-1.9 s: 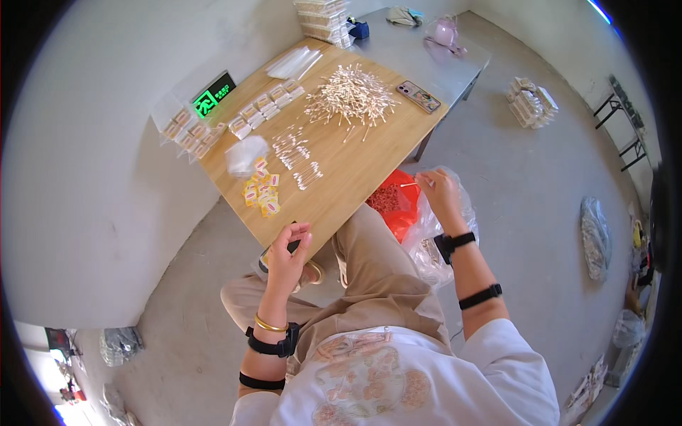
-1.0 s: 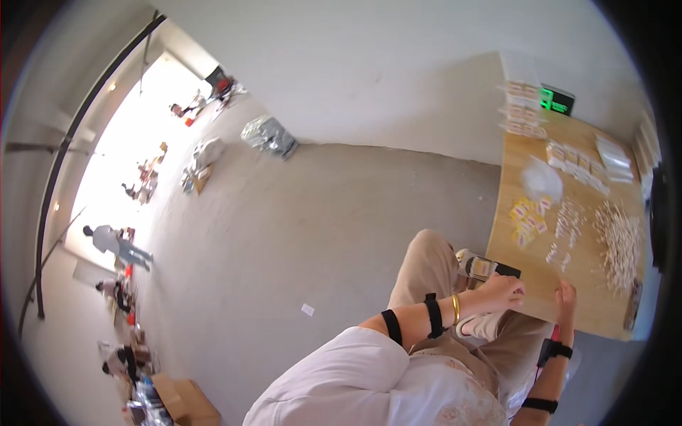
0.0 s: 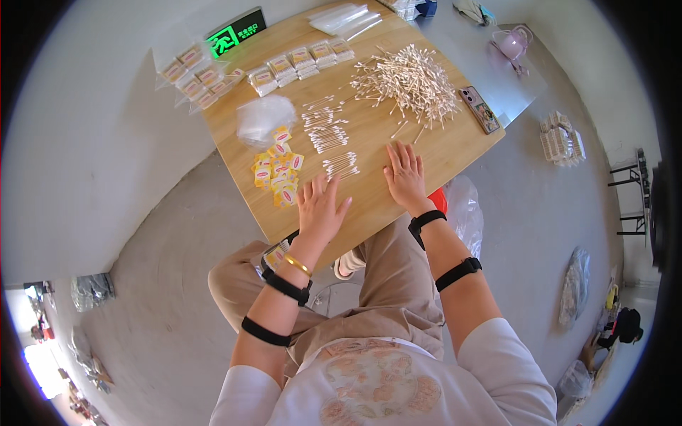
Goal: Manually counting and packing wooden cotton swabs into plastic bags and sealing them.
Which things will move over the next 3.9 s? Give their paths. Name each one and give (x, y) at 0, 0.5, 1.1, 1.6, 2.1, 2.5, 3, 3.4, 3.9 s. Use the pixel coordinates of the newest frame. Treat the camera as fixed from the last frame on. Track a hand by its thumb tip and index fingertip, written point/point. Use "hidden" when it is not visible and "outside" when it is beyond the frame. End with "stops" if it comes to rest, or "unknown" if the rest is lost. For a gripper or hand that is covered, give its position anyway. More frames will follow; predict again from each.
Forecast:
bunch of wooden cotton swabs: (341, 165) (341, 165) (340, 167) (341, 174) (342, 174) (344, 175) (340, 178) stops
left hand: (348, 203)/(337, 180) (353, 194)/(341, 161) (340, 164)/(327, 152) (343, 178)/(331, 168) (361, 203)/(344, 166) (358, 197)/(337, 160) (340, 199)/(312, 171) unknown

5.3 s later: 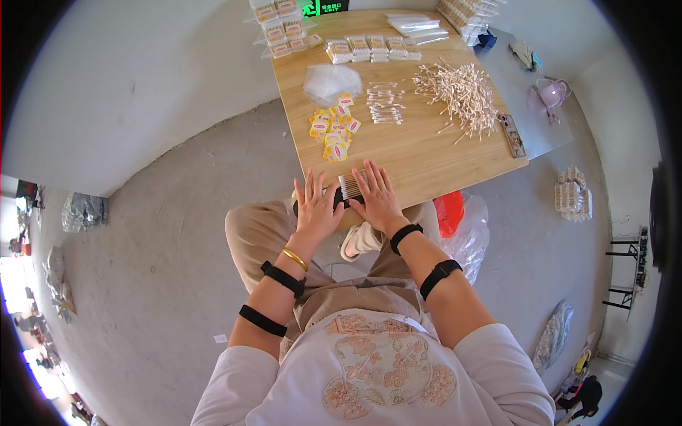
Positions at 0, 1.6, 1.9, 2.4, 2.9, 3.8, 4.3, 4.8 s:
bunch of wooden cotton swabs: hidden hidden hidden (346, 192) (344, 194) (331, 199) (326, 199) (319, 203)
left hand: (339, 206)/(335, 186) (343, 217)/(337, 196) (340, 216)/(333, 195) (295, 185)/(293, 197) (293, 186)/(306, 200) (292, 184)/(306, 193) (293, 189)/(300, 203) (299, 190)/(305, 199)

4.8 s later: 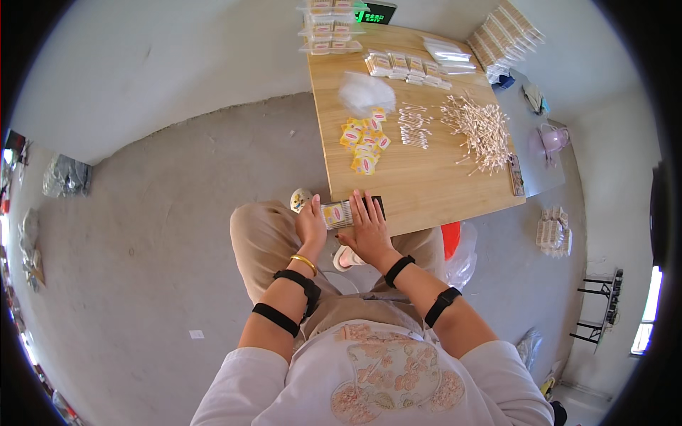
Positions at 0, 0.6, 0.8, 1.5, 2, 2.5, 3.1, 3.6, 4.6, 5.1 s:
left hand: (315, 195)/(316, 205) (294, 183)/(297, 192) (359, 175)/(353, 173) (407, 187)/(408, 185) (415, 192)/(415, 185) (408, 195)/(408, 182) (404, 189)/(404, 185) (404, 188)/(406, 185) (416, 192)/(414, 188) (382, 170)/(375, 174)
right hand: (340, 235)/(355, 197) (383, 199)/(387, 179) (413, 178)/(421, 159) (411, 167)/(413, 147) (426, 163)/(424, 152) (417, 158)/(418, 155) (410, 155)/(410, 153) (414, 148)/(414, 147) (426, 148)/(428, 148) (392, 177)/(395, 172)

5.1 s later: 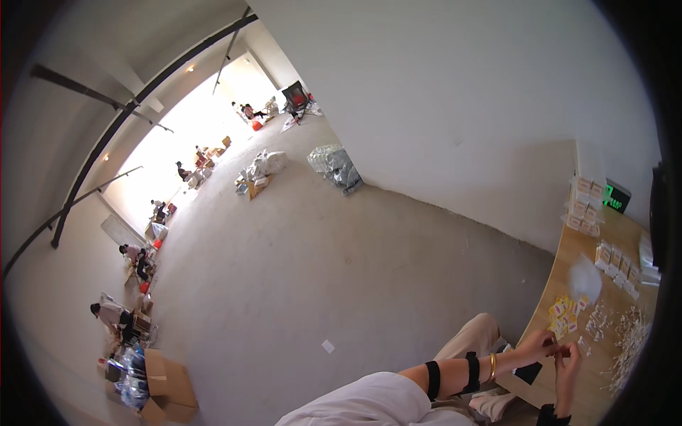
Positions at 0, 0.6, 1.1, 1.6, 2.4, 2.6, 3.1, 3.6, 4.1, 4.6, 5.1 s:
wooden cotton swab: (558, 346) (551, 370) (540, 396) (553, 419) hidden hidden hidden hidden hidden hidden hidden
left hand: (556, 347)/(550, 347) (543, 377)/(542, 370) (544, 387)/(544, 398) (533, 405)/(532, 408) (523, 399)/(534, 378) (515, 405)/(531, 379) (520, 398)/(527, 386) (518, 404)/(531, 384) stops
right hand: (557, 357)/(562, 354) (555, 394)/(558, 391) (536, 416)/(544, 411) outside (568, 391)/(571, 387) (569, 368)/(576, 358) (577, 353)/(587, 338) (577, 357)/(580, 350) (579, 355)/(582, 347) (585, 347)/(586, 341) (588, 341)/(587, 335)

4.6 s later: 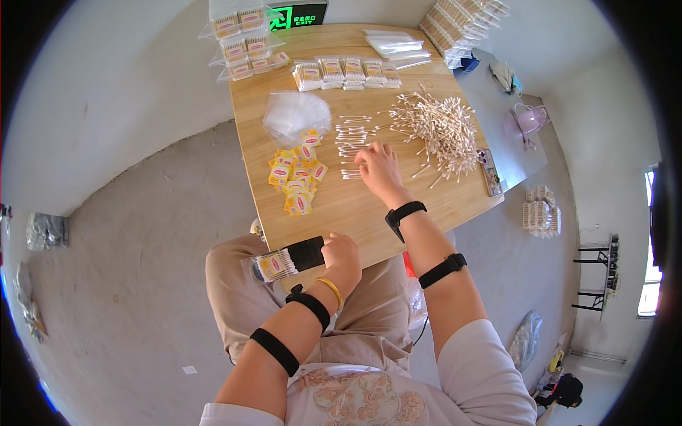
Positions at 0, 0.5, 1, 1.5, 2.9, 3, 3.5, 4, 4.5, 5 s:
right hand: (364, 167)/(359, 162) (362, 160)/(354, 157) (364, 162)/(357, 160) (364, 157)/(355, 154) (370, 153)/(362, 151) (371, 150)/(364, 148) (359, 159)/(354, 160) (356, 159)/(357, 162) (358, 147)/(358, 149) (365, 157)/(366, 157)

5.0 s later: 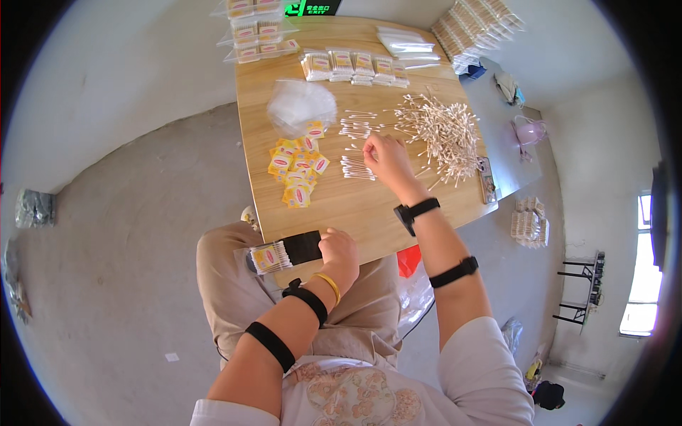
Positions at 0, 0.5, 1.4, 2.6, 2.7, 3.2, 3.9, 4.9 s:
wooden cotton swab: (360, 150) (384, 232) (371, 305) hidden hidden hidden hidden hidden
bunch of wooden cotton swabs: (358, 167) (358, 167) (358, 167) (358, 167) (356, 164) (354, 170) (362, 169) (350, 211)
left hand: (341, 257)/(335, 241) (356, 252)/(351, 238) (370, 312)/(366, 304) (334, 257)/(321, 244) (335, 259)/(323, 247) (337, 265)/(324, 252) (349, 195)/(349, 190) (345, 208)/(342, 201)
right hand: (368, 155)/(369, 154) (388, 237)/(384, 231) (387, 323)/(386, 320) (359, 190)/(368, 167) (349, 181)/(362, 152) (336, 186)/(356, 152) (386, 173)/(393, 156) (385, 242)/(385, 230)

